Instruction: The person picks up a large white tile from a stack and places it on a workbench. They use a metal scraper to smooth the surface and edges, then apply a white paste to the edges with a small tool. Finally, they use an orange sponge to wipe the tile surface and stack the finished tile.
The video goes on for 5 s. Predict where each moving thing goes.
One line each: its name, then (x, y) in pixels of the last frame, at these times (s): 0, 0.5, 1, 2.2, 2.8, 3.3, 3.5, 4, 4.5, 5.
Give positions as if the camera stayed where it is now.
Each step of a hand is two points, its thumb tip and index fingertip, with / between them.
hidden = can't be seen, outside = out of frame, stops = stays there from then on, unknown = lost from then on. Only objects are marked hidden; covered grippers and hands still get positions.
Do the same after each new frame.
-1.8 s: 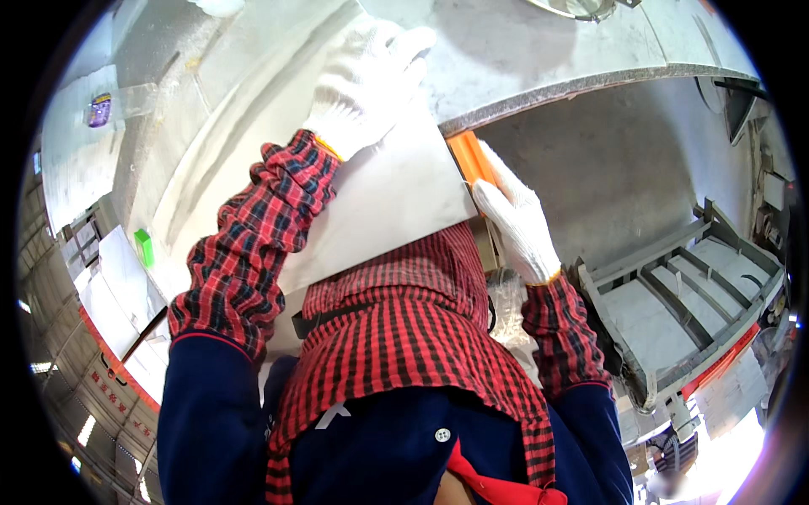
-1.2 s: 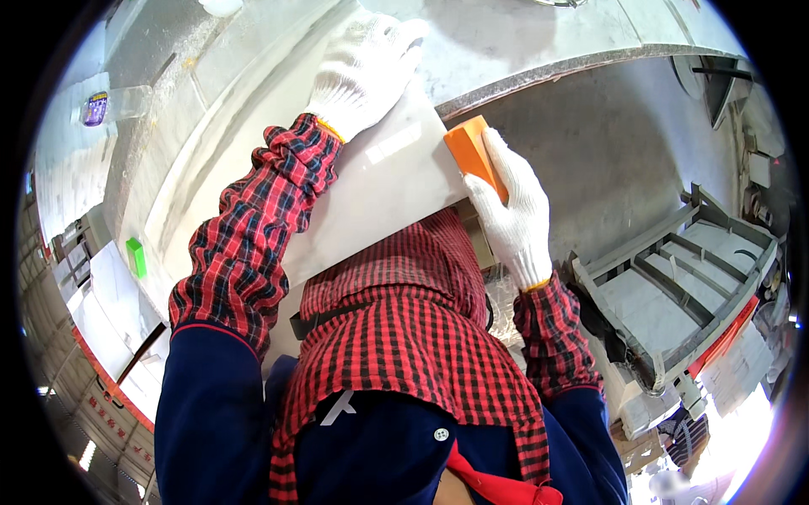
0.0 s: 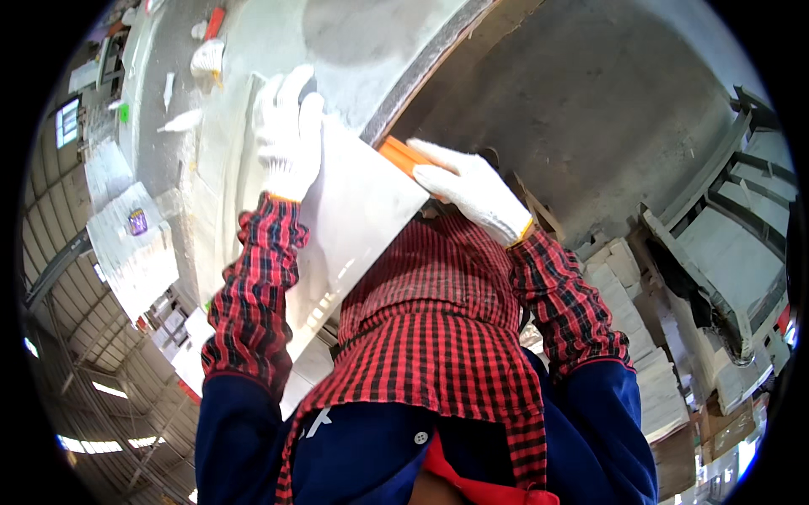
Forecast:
large white marble tile with grey veins: (293, 225) (293, 225) (293, 225) (293, 225) (314, 225) (324, 224) (326, 223) (327, 218) (330, 211) (334, 208)
orange sponge block: (410, 162) (456, 216) (419, 234) (316, 32) (287, 39) stops
left hand: (316, 105)/(308, 78) (307, 104)/(302, 77) (323, 95)/(311, 68) (357, 301)/(350, 274) (283, 338)/(301, 326) (293, 336)/(314, 325) stops
right hand: (420, 174)/(417, 148) (461, 233)/(472, 188) (398, 254)/(418, 214) (325, 33)/outside (420, 111)/(444, 122) (482, 98)/(508, 109) (482, 98)/(517, 113) (505, 135)/(506, 110) (464, 140)/(462, 140) (483, 130)/(491, 152)

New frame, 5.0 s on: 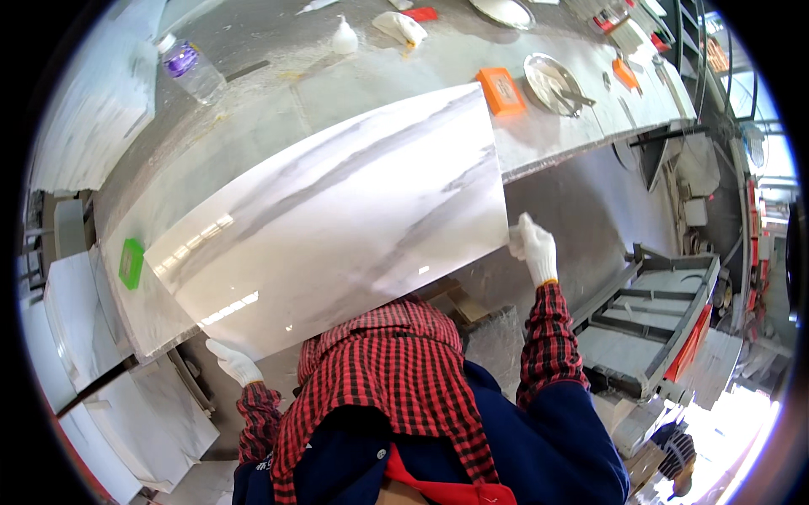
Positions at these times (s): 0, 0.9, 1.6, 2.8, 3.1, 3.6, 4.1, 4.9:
large white marble tile with grey veins: (348, 221) (345, 217) (351, 218) (301, 220) (262, 242) (192, 309) (173, 372) (97, 326)
left hand: (209, 341)/(224, 342) (204, 341)/(220, 344) (159, 359)/(163, 337) (213, 360)/(219, 339) (198, 365)/(203, 343) (158, 414)/(159, 397) (169, 469)/(167, 456) (104, 422)/(110, 416)
right hand: (524, 215)/(511, 232) (515, 180)/(492, 192) (579, 183)/(546, 175) (483, 144)/(447, 146) (375, 153)/(357, 165) (189, 240)/(199, 242) (120, 283)/(132, 281) (85, 229)/(101, 234)

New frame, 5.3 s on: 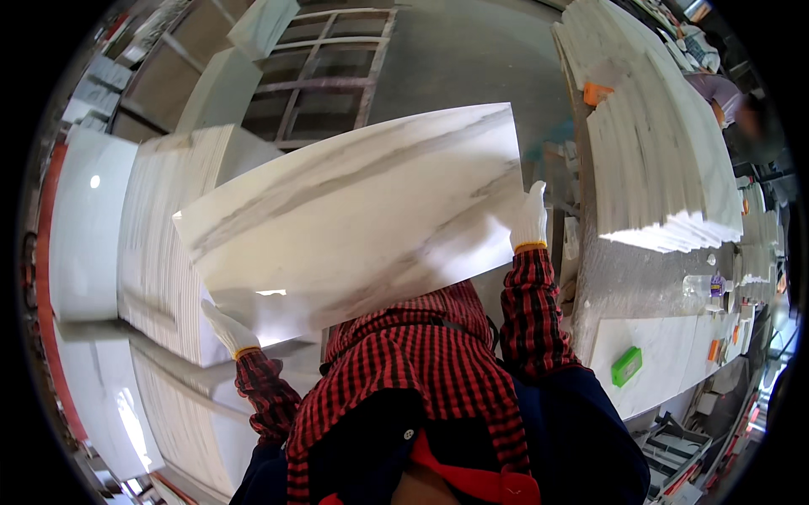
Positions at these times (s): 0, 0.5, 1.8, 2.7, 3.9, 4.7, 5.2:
large white marble tile with grey veins: (360, 221) (382, 139) (390, 10) outside (295, 31) (294, 27) (278, 27)
left hand: (202, 304)/(211, 298) (248, 196)/(263, 202) (325, 17)/(335, 23) (284, 16)/(276, 18) (261, 59)/(258, 59) (250, 61)/(249, 65) (236, 55)/(237, 66)
right hand: (541, 176)/(515, 189) (516, 105)/(502, 117) outside/(463, 1) outside (305, 3)/(306, 6) (306, 5)/(305, 9) (300, 7)/(301, 6)

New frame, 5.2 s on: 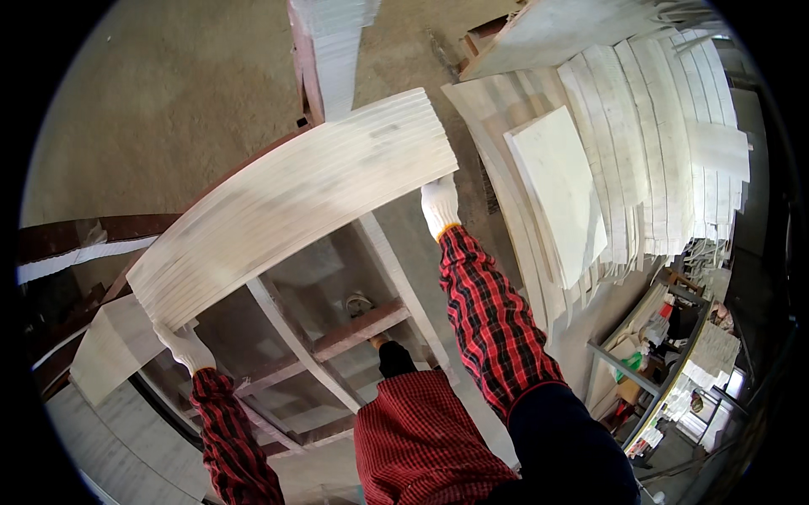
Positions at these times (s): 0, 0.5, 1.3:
left hand: (152, 326)/(158, 312) (318, 377)/(313, 372) (557, 413)/(532, 430)
right hand: (426, 177)/(438, 161) (431, 384)/(424, 382) (579, 429)/(565, 433)

